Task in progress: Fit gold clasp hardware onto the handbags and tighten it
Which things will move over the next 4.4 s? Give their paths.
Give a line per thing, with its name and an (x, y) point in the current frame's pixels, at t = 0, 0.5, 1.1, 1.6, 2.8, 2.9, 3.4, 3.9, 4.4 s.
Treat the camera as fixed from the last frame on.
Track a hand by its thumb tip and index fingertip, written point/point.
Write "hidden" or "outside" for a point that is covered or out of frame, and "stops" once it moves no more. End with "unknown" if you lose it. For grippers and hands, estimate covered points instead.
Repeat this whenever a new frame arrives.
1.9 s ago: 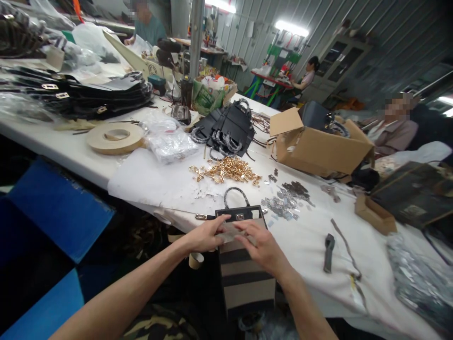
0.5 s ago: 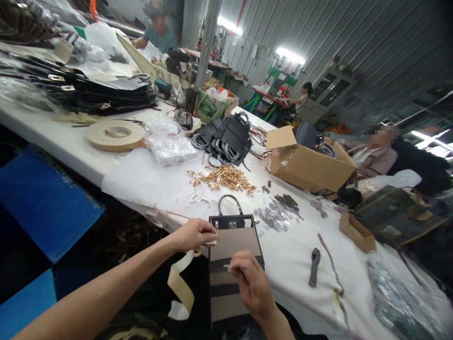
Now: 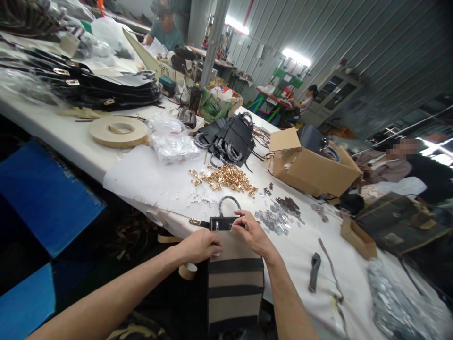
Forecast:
small roll of tape: (188, 271) (184, 269) (185, 272) (188, 270) (165, 286) (163, 288) (147, 294) hidden hidden
left hand: (220, 250)/(221, 255) (221, 250)/(221, 256) (219, 247)/(225, 243) (213, 249)/(223, 221) (213, 249)/(214, 251) (214, 249)/(213, 253) (212, 239)/(210, 247) (211, 249)/(215, 255) (211, 248)/(213, 257)
right hand: (234, 225)/(233, 228) (233, 225)/(231, 224) (235, 217)/(232, 216) (237, 229)/(235, 222) (222, 250)/(219, 249) (221, 250)/(218, 249) (224, 260)/(219, 264) (223, 228)/(221, 230) (221, 225)/(219, 227)

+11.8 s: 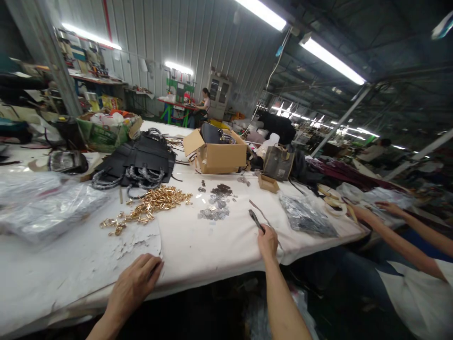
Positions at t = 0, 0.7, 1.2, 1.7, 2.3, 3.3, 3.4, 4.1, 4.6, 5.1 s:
black handbag panel with two handles: (145, 159) (145, 159) (145, 159) (145, 159) (158, 159) (158, 306) (149, 307) (147, 305) (160, 294) (192, 287)
left hand: (160, 266)/(160, 265) (156, 264)/(159, 260) (152, 182)/(156, 174) (157, 170)/(153, 173) (136, 150)/(137, 158) (125, 299)/(136, 294) (123, 314)/(131, 308) (135, 327)/(135, 318) (138, 311)/(148, 303) (151, 297)/(155, 288)

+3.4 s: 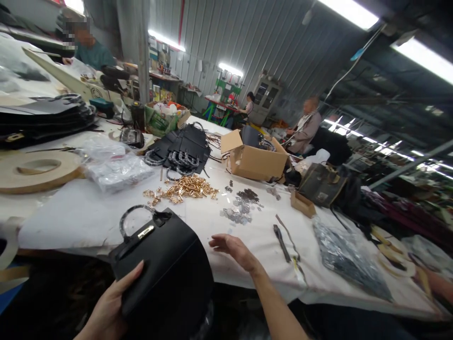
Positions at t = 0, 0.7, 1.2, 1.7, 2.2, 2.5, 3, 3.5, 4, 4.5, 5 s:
black handbag panel with two handles: (168, 274) (167, 272) (182, 267) (213, 273) (219, 251) stops
small roll of tape: hidden hidden hidden hidden hidden hidden (97, 269) (92, 270) (83, 290) hidden hidden
left hand: (150, 269)/(154, 267) (156, 284)/(155, 278) (162, 272)/(168, 270) (172, 266)/(175, 260) (184, 257)/(191, 279) (175, 296)/(174, 309) (120, 291)/(121, 283) (108, 261)/(99, 259) (101, 257)/(113, 259) (92, 268)/(99, 275) (91, 276)/(100, 281)
right hand: (226, 241)/(213, 241) (219, 224)/(206, 223) (230, 218)/(212, 220) (231, 258)/(226, 250) (231, 236)/(231, 228) (205, 237)/(206, 232) (125, 254)/(119, 251) (110, 252)/(102, 249) (108, 252)/(102, 249) (105, 255)/(102, 248) (96, 270)/(93, 271)

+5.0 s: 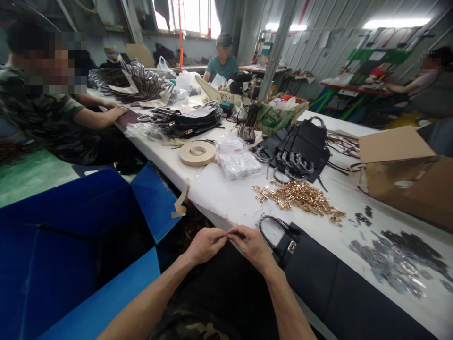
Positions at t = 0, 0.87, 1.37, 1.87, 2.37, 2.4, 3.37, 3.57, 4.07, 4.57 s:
gold clasp: hidden hidden hidden hidden hidden hidden (287, 195) (275, 188) (270, 171) (284, 197)
left hand: (227, 238)/(229, 244) (226, 218)/(216, 203) unknown
right hand: (230, 235)/(227, 235) (248, 255)/(245, 258) (253, 265)/(252, 259) (349, 275)/(341, 275) (350, 280)/(346, 278) (351, 280)/(347, 278) (356, 282)/(353, 279) (355, 283)/(353, 280) (355, 284)/(354, 280) (369, 282)/(362, 281)

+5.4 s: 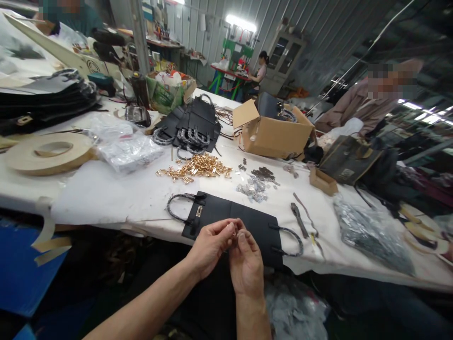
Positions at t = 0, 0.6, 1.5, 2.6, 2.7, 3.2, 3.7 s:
gold clasp: (235, 231) (234, 228) (231, 236) (237, 249) (237, 249) (232, 251) (233, 262)
left hand: (237, 225)/(240, 222) (236, 225)/(237, 221) (233, 232)/(234, 232) (241, 260)/(240, 239) (241, 263)/(238, 240) (232, 256)/(236, 247) (231, 267)/(237, 260)
right hand: (242, 235)/(240, 231) (238, 237)/(238, 235) (233, 246)/(231, 237) (243, 250)/(236, 244) (241, 251)/(233, 243) (234, 261)/(237, 251) (236, 268)/(235, 268)

